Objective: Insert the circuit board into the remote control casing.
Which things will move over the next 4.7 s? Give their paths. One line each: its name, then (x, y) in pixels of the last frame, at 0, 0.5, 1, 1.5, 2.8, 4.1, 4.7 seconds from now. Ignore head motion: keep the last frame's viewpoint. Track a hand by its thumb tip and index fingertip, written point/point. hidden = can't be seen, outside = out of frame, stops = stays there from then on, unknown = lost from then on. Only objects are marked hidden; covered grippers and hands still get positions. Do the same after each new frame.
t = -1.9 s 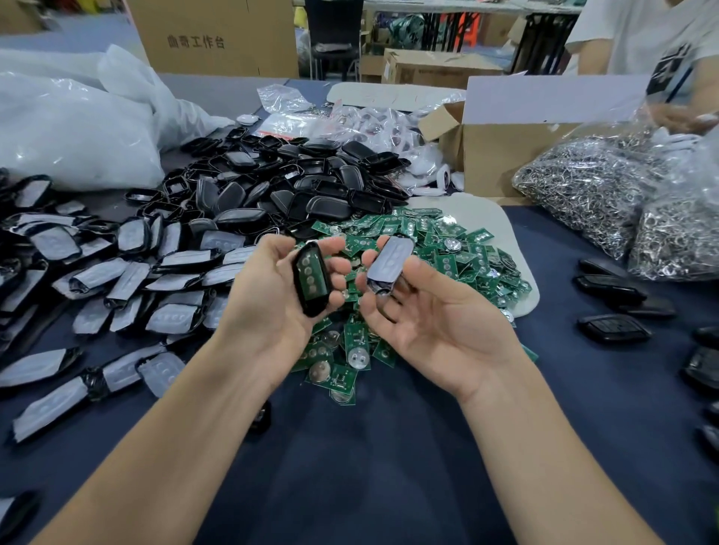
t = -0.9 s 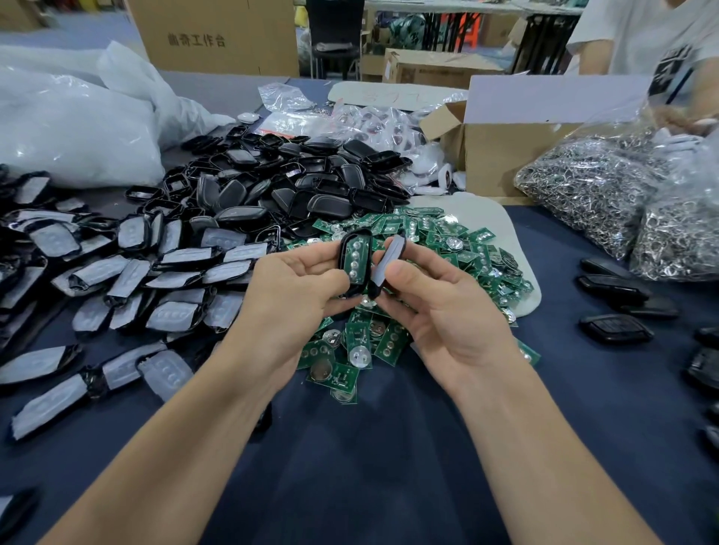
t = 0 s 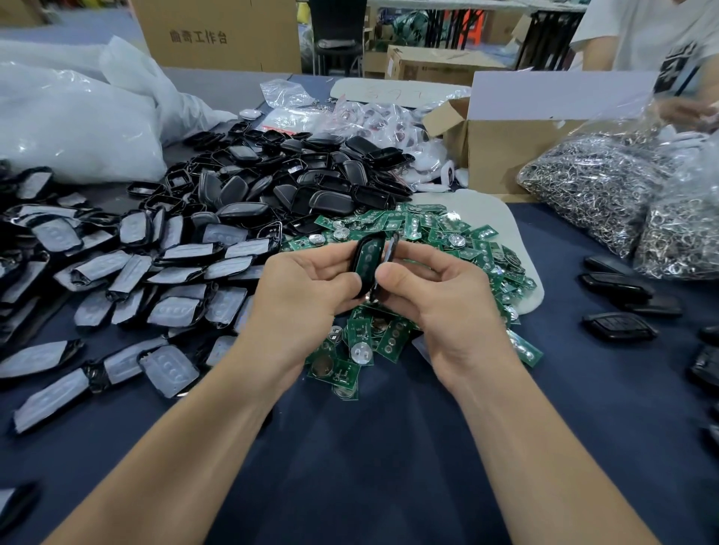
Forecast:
black remote casing with fitted circuit board: (367, 263) (382, 264) (384, 259) (392, 256) (370, 269) (383, 257) (375, 270)
remote cover with gray button pad: (388, 261) (394, 257) (392, 257) (397, 254) (372, 267) (384, 254) (377, 266)
left hand: (361, 279)/(379, 247) (355, 290)/(385, 240) (358, 294)/(393, 248) (367, 311)/(402, 250) (363, 265)/(375, 243) (367, 258)/(376, 242) (367, 272)/(374, 241)

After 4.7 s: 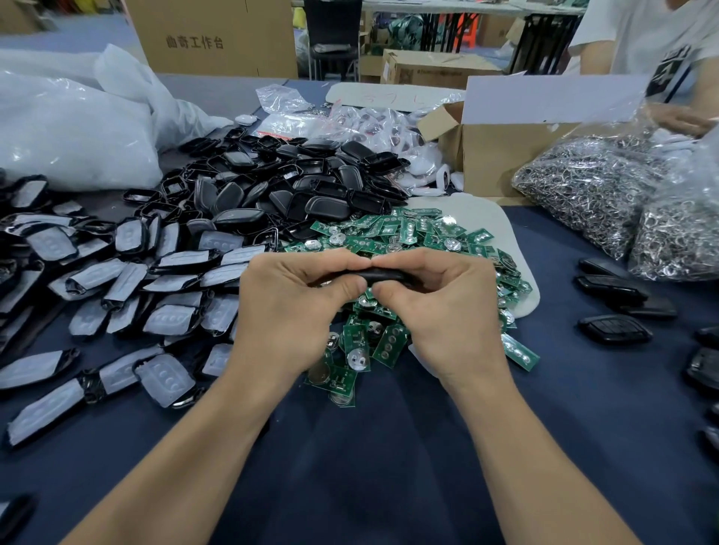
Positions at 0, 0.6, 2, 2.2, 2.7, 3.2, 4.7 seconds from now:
left hand: (364, 279)/(370, 248) (368, 272)/(380, 247) (370, 282)/(377, 257) (370, 281)/(379, 260) (372, 276)/(376, 258) (365, 275)/(369, 251) (366, 277)/(366, 244)
right hand: (379, 284)/(371, 256) (373, 292)/(369, 262) (378, 272)/(383, 245) (381, 273)/(384, 253) (379, 271)/(379, 250) (365, 285)/(365, 242) (365, 303)/(366, 254)

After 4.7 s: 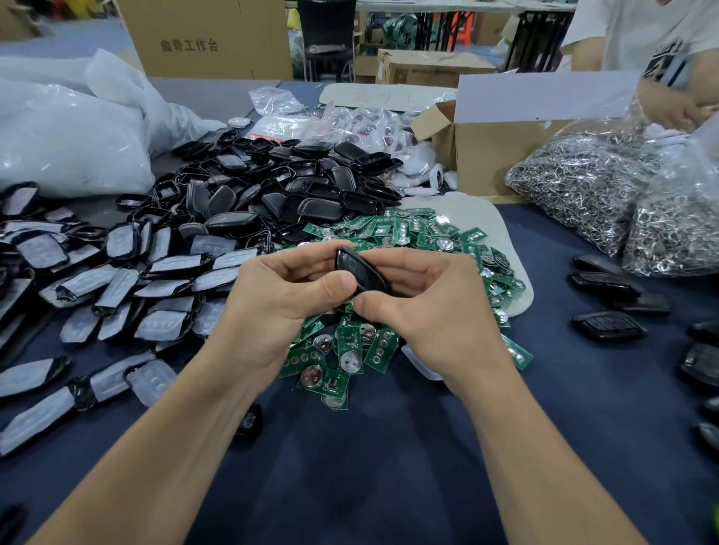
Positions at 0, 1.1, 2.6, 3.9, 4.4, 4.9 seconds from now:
left hand: (355, 278)/(355, 245) (341, 265)/(351, 256) (358, 276)/(358, 253) (361, 285)/(374, 265) (356, 282)/(366, 265) (364, 270)/(363, 234)
right hand: (356, 305)/(356, 255) (371, 298)/(363, 247) (368, 281)/(363, 259) (364, 295)/(350, 269) (368, 285)/(353, 266) (379, 269)/(366, 255)

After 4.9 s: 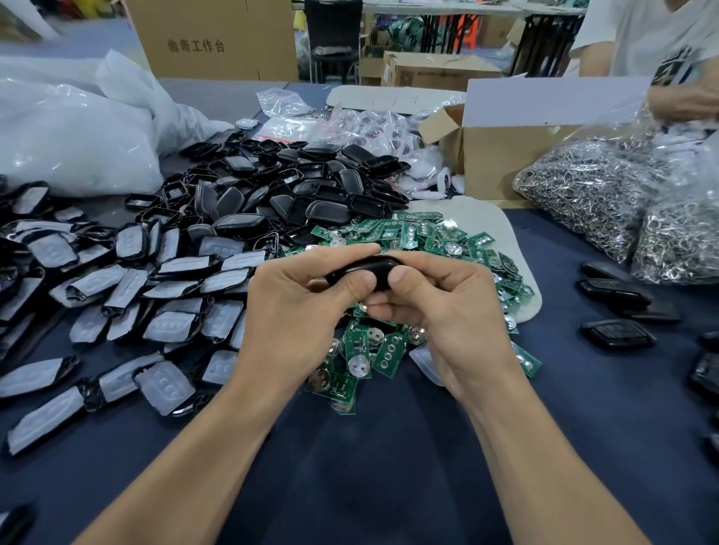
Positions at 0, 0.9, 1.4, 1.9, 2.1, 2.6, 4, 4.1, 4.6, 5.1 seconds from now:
black remote casing with fitted circuit board: (365, 272) (366, 284) (367, 272) (365, 272) (364, 281) (358, 284) (369, 274) (380, 273) (398, 253) (382, 265)
remote cover with gray button pad: (365, 269) (366, 282) (367, 269) (365, 269) (364, 277) (358, 282) (370, 272) (381, 271) (400, 253) (382, 265)
left hand: (375, 275)/(376, 239) (369, 278)/(385, 258) (370, 271)/(374, 247) (376, 277)/(379, 273) (374, 278)/(376, 278) (371, 272)/(374, 284) (381, 259)/(382, 254) (382, 270)/(378, 243) (393, 289)/(378, 247) (368, 275)/(377, 247)
right hand: (390, 274)/(378, 260) (379, 278)/(364, 265) (383, 274)/(373, 259) (382, 277)/(372, 254) (378, 279)/(365, 259) (377, 278)/(360, 272) (380, 273)/(368, 269) (387, 271)/(379, 275) (388, 272)/(378, 261) (397, 289)/(400, 237)

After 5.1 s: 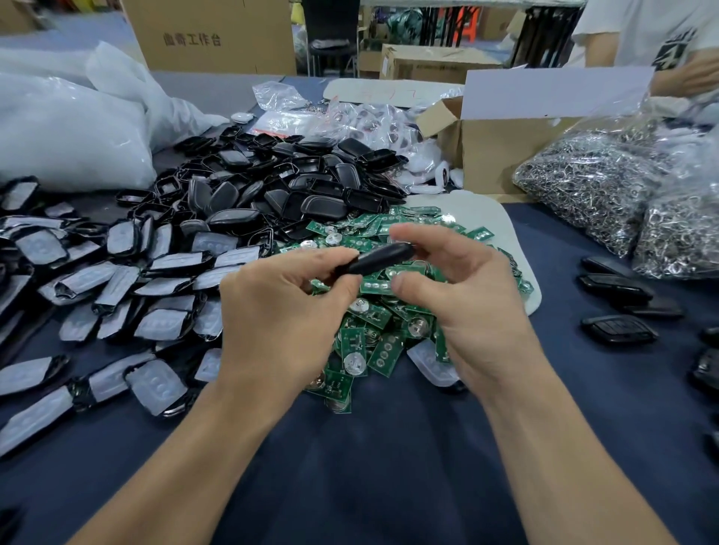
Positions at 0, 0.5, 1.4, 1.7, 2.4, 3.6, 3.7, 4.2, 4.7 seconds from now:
black remote casing with fitted circuit board: (375, 260) (382, 266) (384, 265) (360, 248) (370, 264) (368, 272) (370, 271) (362, 270) (370, 273)
remote cover with gray button pad: (375, 260) (382, 266) (384, 265) (360, 248) (370, 264) (368, 272) (370, 271) (362, 270) (370, 273)
left hand: (362, 271)/(370, 242) (383, 283)/(380, 241) (375, 285)/(377, 253) (356, 266)/(366, 250) (370, 283)/(368, 248) (378, 277)/(376, 240) (381, 285)/(378, 240) (372, 280)/(372, 248) (386, 280)/(389, 252)
right hand: (391, 285)/(394, 231) (379, 288)/(383, 250) (374, 287)/(380, 250) (365, 281)/(367, 259) (379, 284)/(386, 248) (381, 282)/(382, 253) (384, 285)/(388, 255) (379, 287)/(384, 258) (376, 284)/(386, 260)

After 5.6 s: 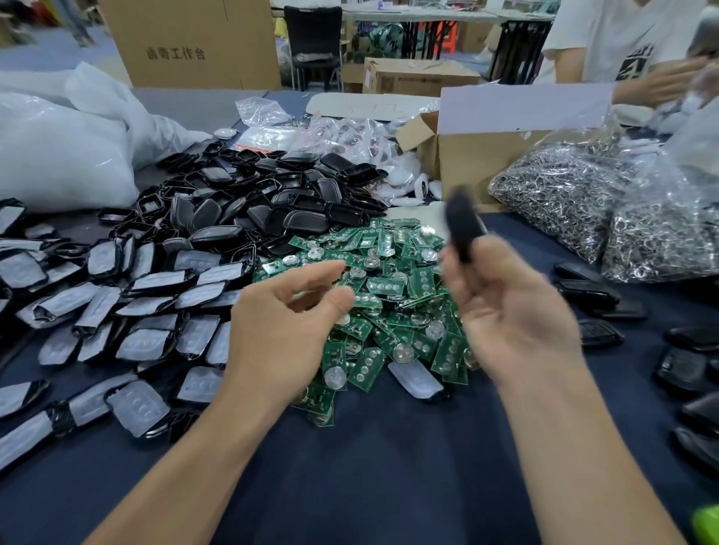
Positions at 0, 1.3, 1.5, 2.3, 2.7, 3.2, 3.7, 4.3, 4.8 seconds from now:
black remote casing with fitted circuit board: (464, 225) (550, 289) stops
remote cover with gray button pad: (464, 225) (550, 289) stops
green circuit board: hidden (360, 285) (365, 279) (379, 265) (394, 278) (379, 272) (363, 289) stops
black remote casing half: (306, 221) hidden hidden (340, 266) (349, 268) (351, 283) (356, 289) stops
left hand: (352, 287)/(346, 256) (303, 223)/(309, 209) (276, 211)/(291, 225) (321, 285)/(329, 271) (325, 286)/(334, 273) (331, 288)/(337, 279) (340, 292)/(349, 280) stops
right hand: (459, 251)/(458, 241) (379, 277)/(368, 273) (384, 276)/(375, 276) (385, 278)/(389, 258) (397, 266)/(375, 232) (392, 276)/(372, 252) (376, 277)/(383, 278) (380, 275)/(386, 283) (381, 276)/(388, 285)

